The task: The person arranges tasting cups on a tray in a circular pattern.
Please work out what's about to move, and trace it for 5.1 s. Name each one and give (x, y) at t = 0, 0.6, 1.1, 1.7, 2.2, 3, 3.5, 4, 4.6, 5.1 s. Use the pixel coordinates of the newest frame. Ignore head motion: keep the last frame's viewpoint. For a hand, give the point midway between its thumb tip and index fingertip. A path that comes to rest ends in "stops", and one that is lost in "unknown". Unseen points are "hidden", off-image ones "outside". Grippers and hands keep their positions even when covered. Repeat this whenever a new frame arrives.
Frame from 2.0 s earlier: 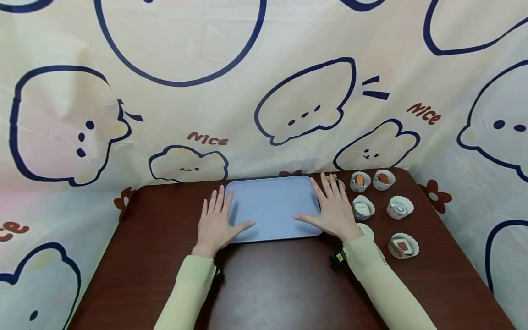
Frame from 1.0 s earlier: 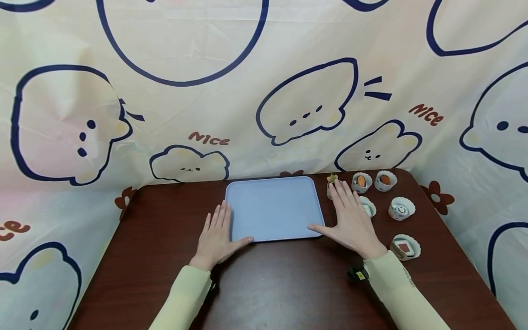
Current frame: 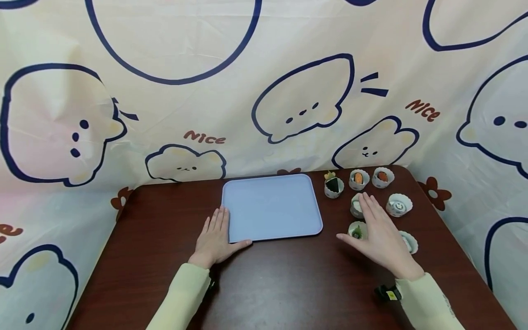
paper cup with green-topped sushi: (359, 232) (359, 232) (360, 234) (360, 234) (358, 232) (349, 228) (342, 224) (335, 220) (327, 216) (317, 211)
right hand: (344, 215) (349, 225) (351, 229) (353, 232) (352, 230) (342, 225) (335, 222) (327, 220) (320, 216) (310, 211)

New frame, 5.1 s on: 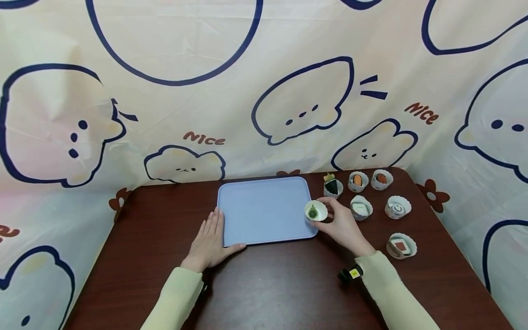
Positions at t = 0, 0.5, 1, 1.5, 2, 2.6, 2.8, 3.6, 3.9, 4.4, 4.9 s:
paper cup with green-topped sushi: (316, 213) (305, 209) (297, 206) (288, 200) (282, 196) (275, 189) (272, 187) (264, 185) stops
right hand: (309, 212) (299, 209) (291, 206) (283, 200) (277, 196) (270, 188) (267, 187) (260, 186) stops

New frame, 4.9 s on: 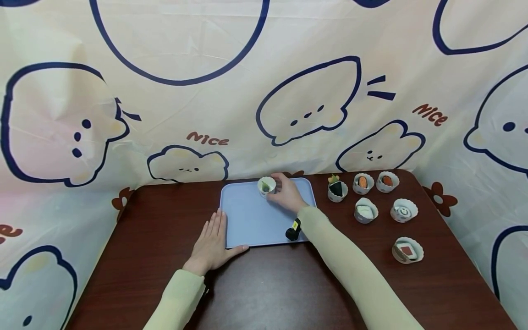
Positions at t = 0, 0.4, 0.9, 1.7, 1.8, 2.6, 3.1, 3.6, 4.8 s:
right hand: (264, 186) (268, 184) (272, 184) (280, 184) (281, 184) (297, 188) (310, 190) (327, 193) (381, 199)

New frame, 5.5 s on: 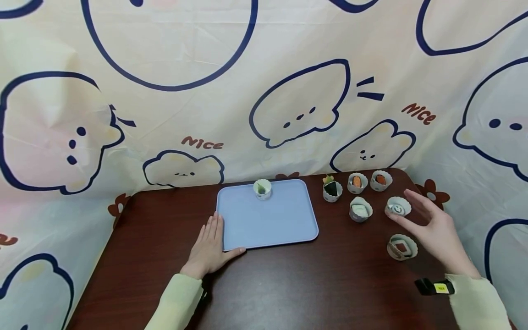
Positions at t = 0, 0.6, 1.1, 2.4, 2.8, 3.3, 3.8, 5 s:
paper cup with red-centered square sushi: (402, 247) (402, 247) (402, 247) (402, 247) (399, 245) (395, 243) (387, 241) (364, 237)
right hand: (395, 201) (399, 214) (397, 227) (391, 244) (388, 242) (384, 239) (377, 237) (354, 234)

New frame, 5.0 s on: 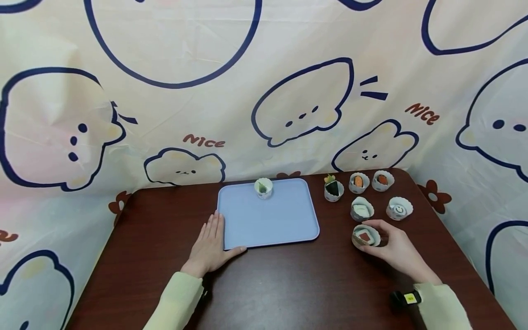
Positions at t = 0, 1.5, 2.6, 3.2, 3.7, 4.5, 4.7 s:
paper cup with red-centered square sushi: (365, 237) (338, 232) (325, 220) (316, 212) (305, 209) (294, 203) (291, 201)
right hand: (356, 234) (329, 229) (316, 219) (308, 211) (297, 208) (286, 202) (282, 199)

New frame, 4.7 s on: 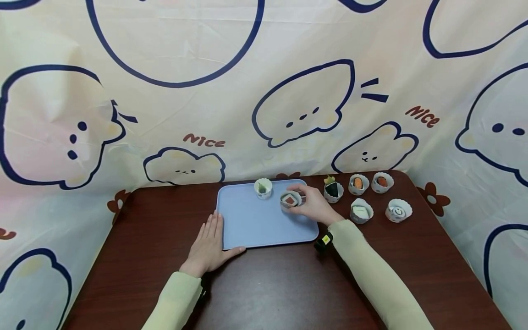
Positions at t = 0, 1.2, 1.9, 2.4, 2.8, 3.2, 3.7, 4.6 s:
paper cup with red-centered square sushi: (290, 202) (283, 196) stops
right hand: (282, 200) (274, 195) (273, 194) (273, 194) (274, 194) (274, 192) (275, 189) (281, 187)

